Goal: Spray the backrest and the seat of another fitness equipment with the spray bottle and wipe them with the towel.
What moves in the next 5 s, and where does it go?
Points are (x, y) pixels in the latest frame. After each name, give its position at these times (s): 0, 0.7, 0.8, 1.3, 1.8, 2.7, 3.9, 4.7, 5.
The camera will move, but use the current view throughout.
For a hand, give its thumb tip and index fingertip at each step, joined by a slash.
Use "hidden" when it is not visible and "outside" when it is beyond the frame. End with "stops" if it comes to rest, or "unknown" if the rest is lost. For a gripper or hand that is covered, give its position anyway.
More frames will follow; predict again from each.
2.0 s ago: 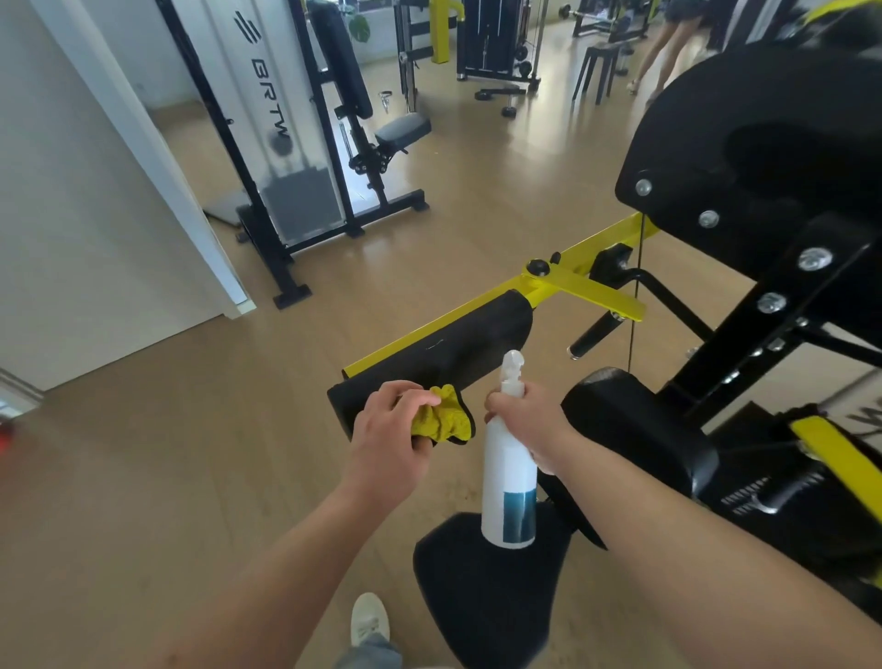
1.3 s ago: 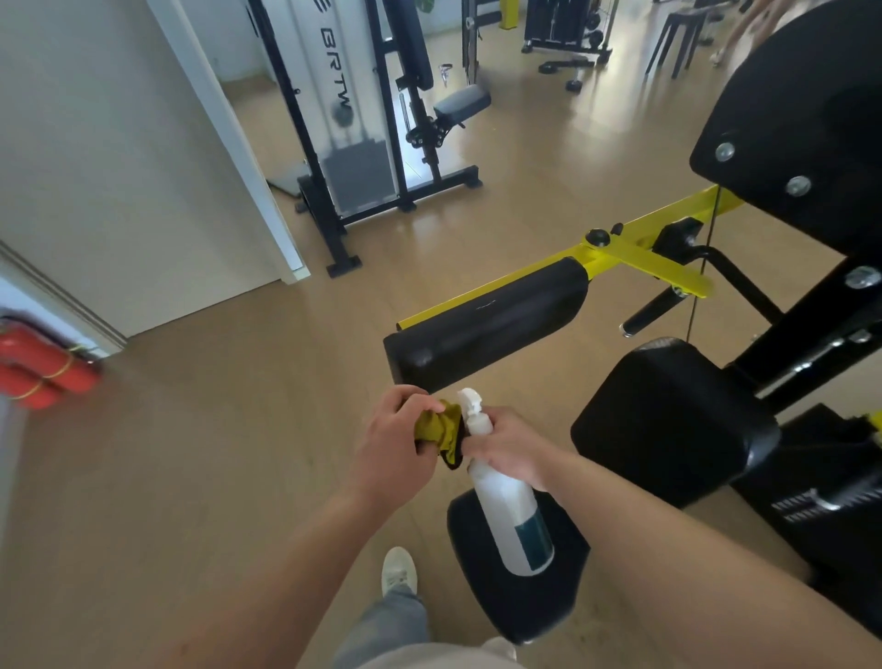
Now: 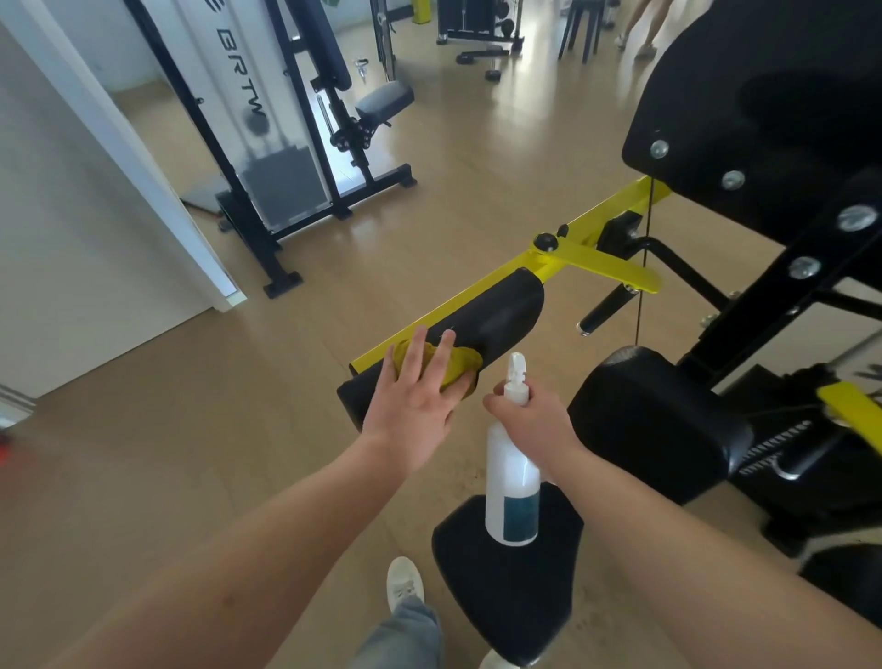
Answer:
white spray bottle with teal label: (513, 469) (520, 448) (518, 448) (513, 457) (506, 481) (513, 483) (500, 491) (508, 492) (528, 482)
yellow towel with black trim: (441, 363) (550, 296) (546, 300) (449, 354) (455, 350) (445, 376) (429, 395) (491, 325) (535, 285)
left hand: (445, 408)/(462, 368) (546, 294)/(552, 284) (539, 300)/(547, 291) (457, 397)/(454, 389) (451, 392)/(484, 361) (440, 428)/(454, 394) (404, 447)/(422, 417) (474, 364)/(482, 357) (508, 328)/(527, 319)
right hand: (485, 394)/(497, 400) (512, 379)/(524, 371) (513, 378)/(525, 369) (497, 384)/(511, 365) (490, 406)/(504, 391) (499, 411)/(511, 387) (480, 426)/(493, 397) (491, 427)/(506, 396) (515, 416)/(532, 389)

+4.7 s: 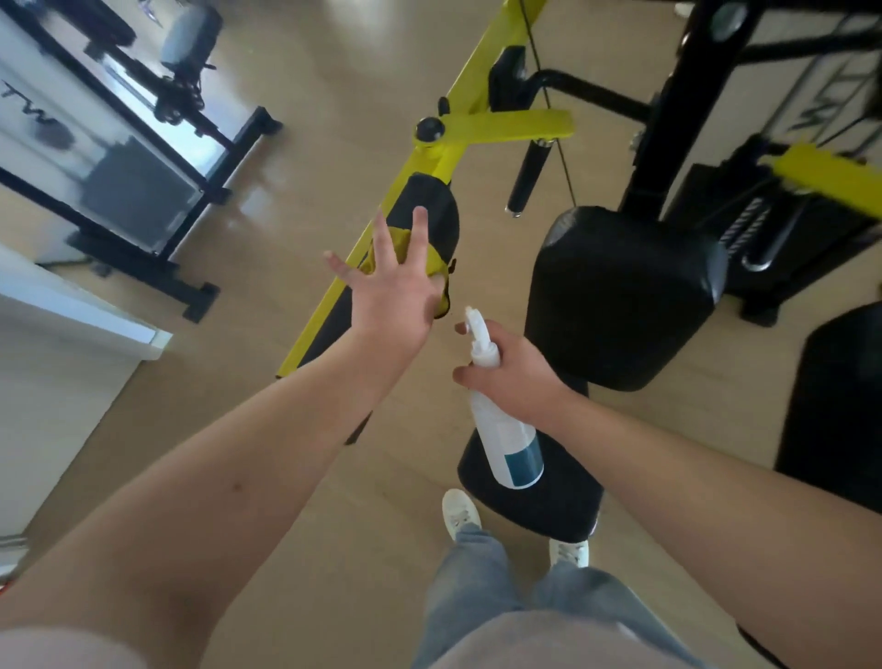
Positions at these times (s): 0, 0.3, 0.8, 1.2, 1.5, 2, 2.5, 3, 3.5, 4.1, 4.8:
white spray bottle with teal label: (502, 425) (518, 406) (496, 433) (462, 462) (466, 498) (571, 445) (667, 245) (652, 198) (630, 209) (625, 219) (628, 187)
yellow towel with black trim: (408, 258) (436, 188) (416, 236) (348, 359) (350, 431) (460, 358) (504, 204) (516, 171) (526, 184) (522, 206) (528, 153)
left hand: (410, 310)/(416, 298) (429, 251)/(445, 232) (435, 302)/(423, 295) (379, 388)/(372, 365) (388, 462)/(374, 453) (448, 390)/(430, 362) (500, 205)/(476, 197) (513, 170)/(491, 166) (528, 195)/(514, 173) (523, 215)/(513, 198) (544, 158)/(527, 123)
right hand: (457, 369)/(458, 328) (476, 345)/(483, 307) (450, 375)/(455, 330) (400, 408)/(400, 366) (398, 445)/(391, 397) (480, 379)/(473, 339) (559, 194)/(543, 165) (574, 154)/(556, 129) (562, 184)/(561, 172) (557, 196)/(566, 184) (561, 156)/(542, 115)

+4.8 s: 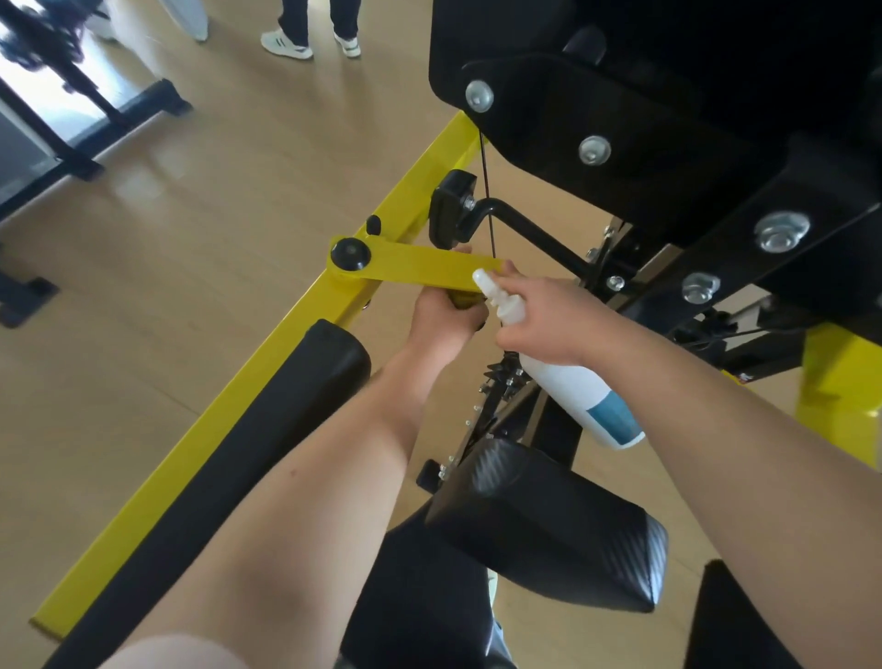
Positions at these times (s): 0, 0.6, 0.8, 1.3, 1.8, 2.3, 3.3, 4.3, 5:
white spray bottle with teal label: (566, 383) (569, 393) (568, 395) (567, 395) (567, 392) (566, 402) outside outside outside
yellow towel with black trim: (464, 297) (458, 305) (455, 309) (440, 314) (432, 335) (450, 346) (780, 580) outside outside
left hand: (482, 308)/(468, 262) (488, 308)/(462, 286) (482, 320)/(458, 290) (466, 329)/(464, 313) (450, 355)/(445, 342) (477, 351)/(464, 334) (764, 613)/(828, 533) outside outside
right hand: (502, 329)/(487, 268) (502, 338)/(487, 268) (504, 340)/(489, 269) (502, 338)/(488, 267) (504, 331)/(487, 264) (502, 340)/(484, 281) (831, 574)/(862, 509) outside outside

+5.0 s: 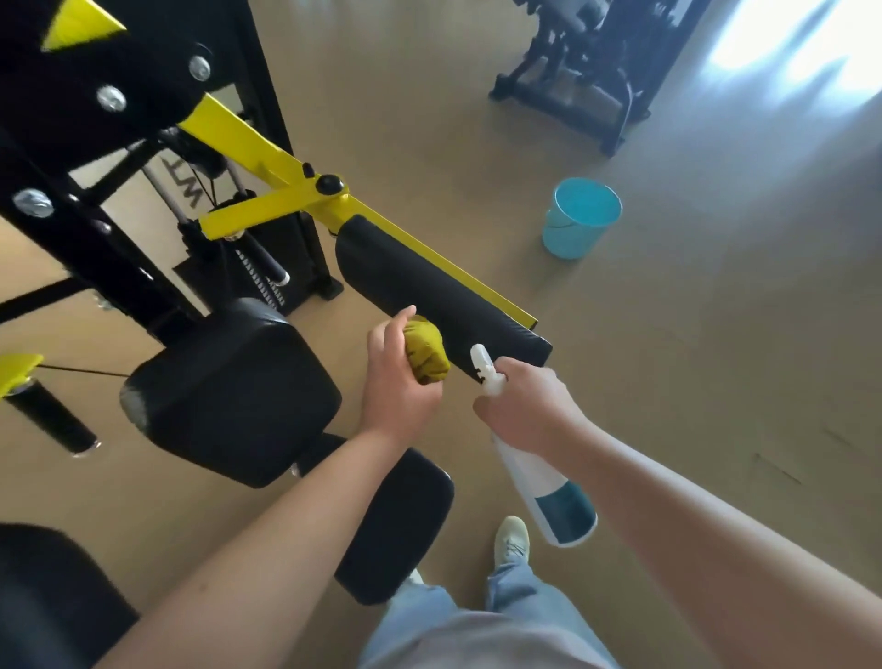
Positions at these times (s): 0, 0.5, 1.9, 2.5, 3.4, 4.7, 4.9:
white spray bottle with teal label: (537, 475) (574, 517) (478, 421) (493, 371) (568, 428) (579, 415) (578, 424)
yellow towel with black trim: (425, 349) (451, 374) (373, 341) (375, 274) (443, 281) (392, 254) (417, 279)
left hand: (445, 370)/(409, 308) (475, 396)/(435, 336) (398, 342)/(345, 307) (429, 285)/(422, 257) (490, 296)/(487, 288) (423, 244)/(404, 219) (449, 270)/(429, 242)
right hand: (489, 399)/(495, 395) (515, 440)/(516, 424) (418, 356)/(428, 343) (427, 312)/(425, 293) (499, 364)/(487, 319) (506, 352)/(493, 303) (499, 371)/(492, 308)

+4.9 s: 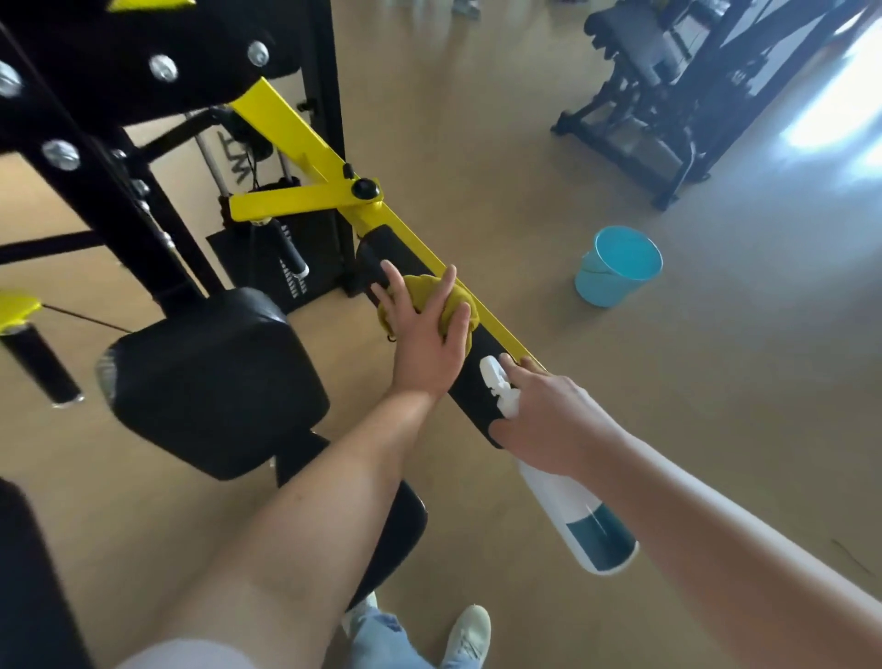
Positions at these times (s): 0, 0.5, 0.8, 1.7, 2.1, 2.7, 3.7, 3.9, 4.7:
white spray bottle with teal label: (565, 497) (590, 502) (574, 458) (551, 415) (592, 439) (529, 384) (514, 403) (508, 403) (484, 335)
yellow towel with black trim: (430, 302) (470, 362) (450, 351) (436, 322) (501, 414) (385, 256) (373, 286) (407, 332) (421, 345)
left hand: (464, 301)/(450, 267) (499, 372)/(445, 346) (496, 347)/(451, 308) (468, 320)/(439, 288) (539, 409)/(502, 371) (383, 241)/(356, 226) (367, 272)/(363, 282) (406, 315)/(415, 324) (414, 334)/(413, 336)
right hand: (493, 419)/(500, 349) (515, 425)/(513, 380) (490, 366)/(497, 362) (483, 353)/(496, 344) (511, 378)/(523, 355) (449, 336)/(459, 309) (440, 343)/(441, 304) (436, 339)/(437, 294) (416, 301)/(433, 294)

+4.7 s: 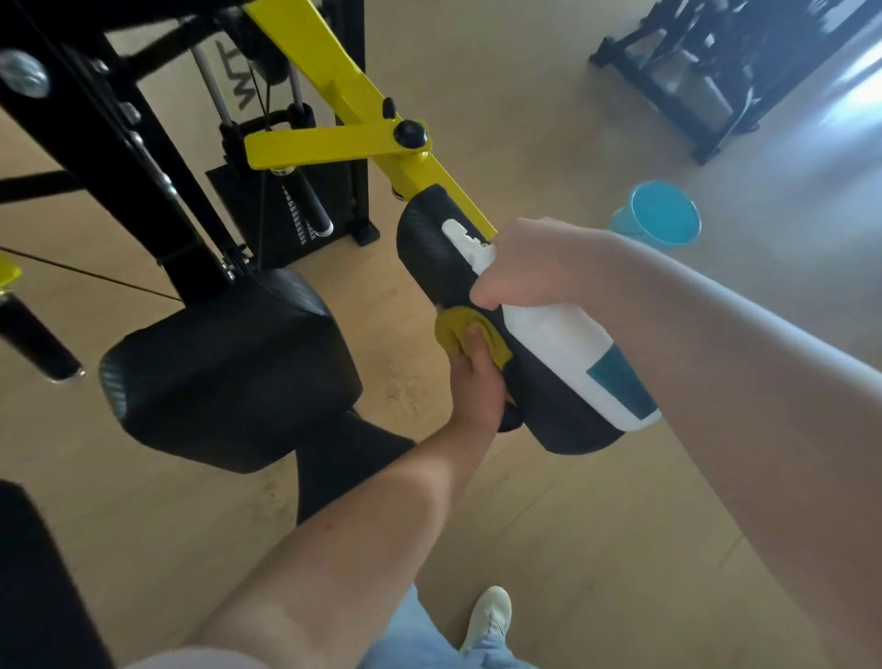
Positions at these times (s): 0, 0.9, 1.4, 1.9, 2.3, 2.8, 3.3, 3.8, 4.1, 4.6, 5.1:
white spray bottle with teal label: (565, 342) (582, 369) (659, 438) (713, 497) (683, 415) (564, 258) (475, 175) (461, 169) (448, 165) (450, 159) (454, 166)
yellow towel with black trim: (470, 334) (451, 294) (535, 400) (581, 427) (526, 353) (410, 246) (334, 228) (317, 234) (313, 200) (303, 196) (312, 199)
left hand: (466, 323)/(458, 320) (457, 279)/(409, 273) (558, 388)/(487, 356) (599, 428)/(533, 389) (539, 368)/(519, 309) (424, 251)/(377, 213) (335, 217)/(290, 216) (310, 226)/(271, 225) (334, 197)/(249, 188) (321, 195)/(308, 188) (317, 196)/(318, 190)
right hand: (484, 294)/(502, 285) (500, 303)/(519, 293) (564, 371)/(574, 348) (639, 425)/(638, 406) (618, 357)/(580, 307) (524, 229)/(492, 217) (426, 174)/(410, 170) (409, 179)/(399, 176) (379, 172)/(349, 152) (376, 159)/(373, 154) (377, 166)/(334, 149)

